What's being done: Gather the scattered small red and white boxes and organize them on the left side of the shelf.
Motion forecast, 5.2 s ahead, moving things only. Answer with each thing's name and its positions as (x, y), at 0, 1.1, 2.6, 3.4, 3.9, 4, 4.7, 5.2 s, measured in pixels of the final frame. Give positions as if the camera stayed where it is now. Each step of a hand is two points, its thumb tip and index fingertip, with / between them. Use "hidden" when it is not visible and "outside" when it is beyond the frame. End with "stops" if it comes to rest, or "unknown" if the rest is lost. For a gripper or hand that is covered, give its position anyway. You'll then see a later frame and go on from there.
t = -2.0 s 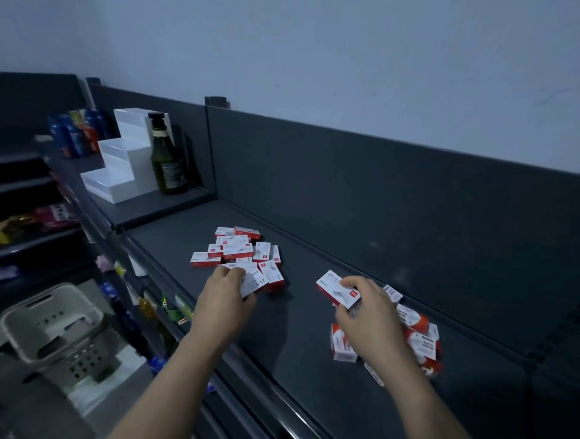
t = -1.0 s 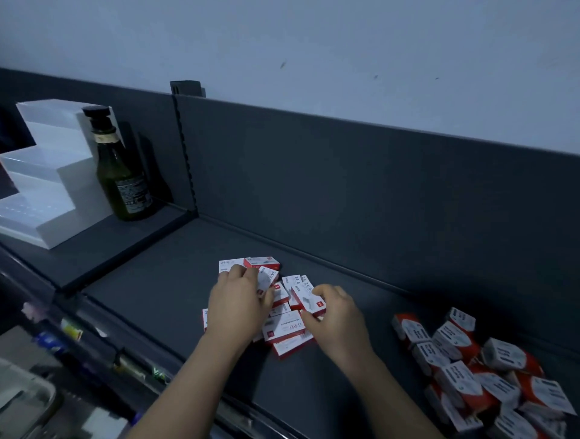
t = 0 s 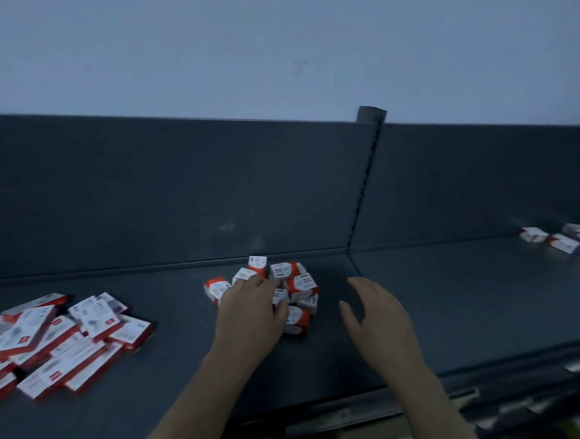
orange and white paper clip box: (534, 235) (534, 235) (534, 238) (481, 259) (389, 287) (374, 283) (299, 239) (291, 252)
orange and white paper clip box: (563, 243) (563, 243) (560, 237) (505, 257) (423, 273) (409, 272) (329, 259) (321, 266)
left hand: (284, 296)/(280, 289) (516, 253)/(501, 247) (532, 242)/(521, 228) (475, 268)/(472, 253) (387, 297)/(365, 270) (371, 294)/(355, 272) (300, 243)/(286, 229) (283, 248)/(282, 244)
right hand: (341, 304)/(347, 279) (571, 285)/(567, 267) (562, 244)/(558, 229) (504, 267)/(503, 254) (423, 281)/(414, 254) (405, 278)/(401, 260) (334, 265)/(324, 248) (322, 273)/(317, 262)

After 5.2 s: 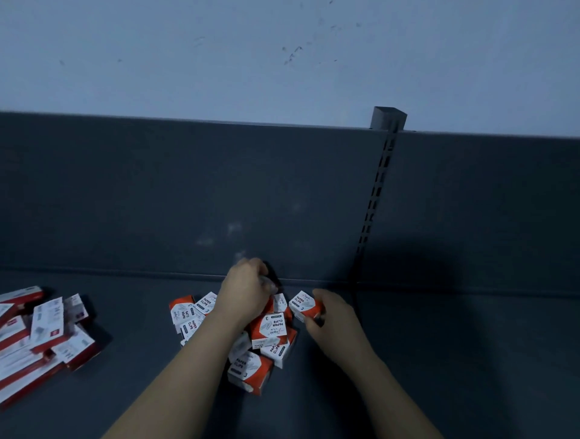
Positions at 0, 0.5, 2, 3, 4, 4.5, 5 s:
orange and white paper clip box: outside outside outside outside (443, 371) (299, 390) (276, 377)
orange and white paper clip box: hidden hidden outside outside (536, 361) (387, 350) (325, 342)
left hand: (263, 277)/(266, 270) (334, 307)/(333, 289) outside outside (453, 388)/(456, 369) (316, 393)/(288, 361) (293, 376)/(265, 360)
right hand: (304, 316)/(302, 300) (368, 325)/(376, 292) outside outside (514, 371)/(514, 337) (379, 363)/(374, 332) (320, 349)/(316, 323)

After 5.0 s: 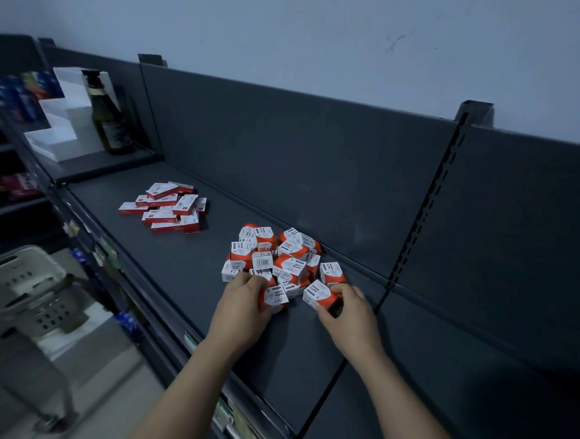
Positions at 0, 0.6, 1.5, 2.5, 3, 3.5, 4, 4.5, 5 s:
orange and white paper clip box: outside outside outside outside outside outside outside outside (334, 332)
orange and white paper clip box: outside outside outside outside outside outside outside outside (417, 367)
left hand: (283, 301)/(272, 280) (325, 303)/(326, 282) outside unknown
right hand: (318, 303)/(328, 285) (371, 324)/(386, 295) outside unknown

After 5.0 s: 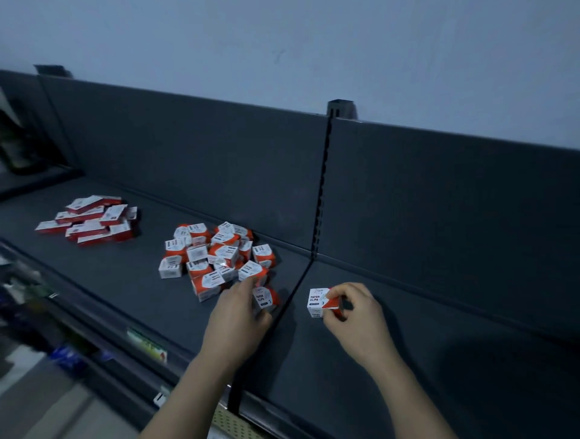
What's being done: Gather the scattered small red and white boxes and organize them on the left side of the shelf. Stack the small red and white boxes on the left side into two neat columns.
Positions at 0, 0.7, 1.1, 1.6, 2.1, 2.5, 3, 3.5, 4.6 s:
flat red and white staple box: (84, 205) (84, 205) (84, 205) (84, 205) (84, 205) (82, 192) (78, 182) hidden (79, 183)
flat red and white staple box: (113, 215) (113, 215) (113, 215) (113, 215) (113, 215) (108, 205) (98, 195) (107, 197) (101, 191)
orange and white paper clip box: (265, 297) (215, 266) (197, 252) (197, 252) hidden hidden hidden hidden hidden
orange and white paper clip box: (324, 303) (248, 255) (208, 243) (180, 238) hidden hidden hidden hidden hidden
pile of red and white staple boxes: (91, 224) (91, 224) (91, 224) (91, 224) (94, 219) (96, 212) (90, 200) (82, 195) (79, 194)
flat red and white staple box: hidden hidden hidden (123, 231) (123, 231) (118, 224) (109, 210) (120, 212) (165, 224)
left hand: (265, 306)/(261, 275) (209, 266)/(204, 245) (169, 254)/(168, 237) (73, 245)/(73, 219) (95, 237)/(89, 197) (94, 230)/(96, 196) (83, 217)/(89, 186) (93, 193)/(103, 178) (112, 210)/(112, 206)
right hand: (328, 313)/(326, 303) (252, 264)/(253, 259) (213, 249)/(217, 234) (105, 235)/(121, 215) (88, 229)/(111, 201) (86, 222)/(103, 200) (80, 210)/(89, 192) (101, 213)/(110, 206) (153, 223)/(155, 213)

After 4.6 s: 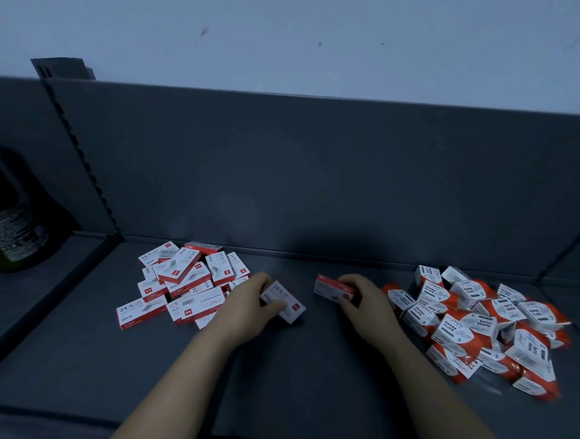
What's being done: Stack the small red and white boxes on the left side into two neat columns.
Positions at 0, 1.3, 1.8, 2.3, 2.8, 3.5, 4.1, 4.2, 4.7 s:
flat red and white staple box: (333, 290) (308, 308) (266, 355) stops
flat red and white staple box: (284, 301) (304, 322) (260, 373) stops
flat red and white staple box: (239, 283) (239, 283) (239, 283) (241, 295) (258, 291) (309, 327) (311, 330) (310, 329) (295, 340)
flat red and white staple box: (201, 303) (201, 303) (201, 303) (201, 303) (217, 304) (238, 305) (242, 312) (245, 310) (261, 321)
left hand: (284, 298)/(277, 290) (297, 320)/(294, 307) (251, 378)/(248, 357) (206, 305)/(199, 293) (212, 316)/(209, 295) (244, 306)/(225, 302) (246, 311)/(241, 285) (248, 307)/(246, 286) (255, 319)/(264, 306)
right hand: (339, 297)/(335, 282) (327, 318)/(320, 310) (290, 371)/(282, 363) (248, 303)/(266, 308) (261, 306)/(267, 291) (323, 329)/(313, 313) (323, 334)/(315, 321) (323, 332)/(314, 320) (304, 342)/(298, 330)

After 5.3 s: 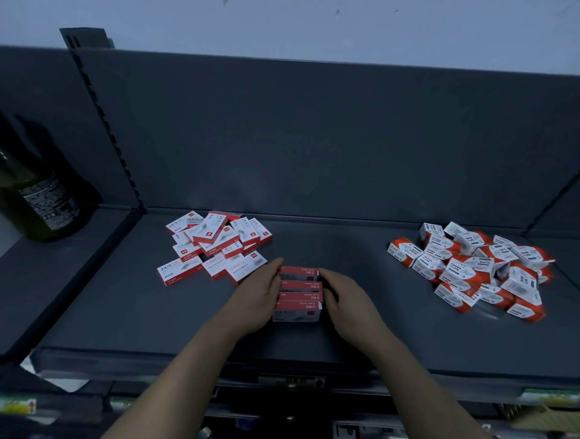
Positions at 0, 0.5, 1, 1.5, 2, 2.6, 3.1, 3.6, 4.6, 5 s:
flat red and white staple box: (210, 227) (210, 227) (210, 227) (210, 227) (210, 227) (210, 227) (210, 227) (211, 225) (285, 247) (292, 268)
flat red and white staple box: (299, 297) (299, 296) (298, 296) (297, 292) (294, 297) (289, 303) stops
flat red and white staple box: (301, 286) (298, 286) (297, 286) (297, 284) (294, 288) (289, 294) stops
flat red and white staple box: (298, 272) (297, 274) (297, 274) (297, 276) (294, 281) (290, 285) stops
flat red and white staple box: (246, 266) (246, 266) (246, 266) (246, 266) (246, 266) (246, 266) (246, 266) (247, 264) (341, 249) (338, 248)
left hand: (282, 271)/(283, 253) (263, 292)/(270, 263) (274, 305)/(273, 268) (292, 312)/(290, 264) (291, 313)/(280, 260) (289, 316)/(274, 265) (213, 235)/(197, 222) (208, 234)/(208, 219) (282, 238)/(285, 231) (283, 261)/(285, 258)
right hand: (323, 285)/(305, 273) (335, 305)/(324, 270) (327, 314)/(322, 273) (307, 316)/(305, 269) (294, 322)/(310, 263) (290, 324)/(303, 265) (257, 262)/(252, 241) (252, 276)/(252, 257) (343, 254)/(337, 245) (351, 261)/(335, 245)

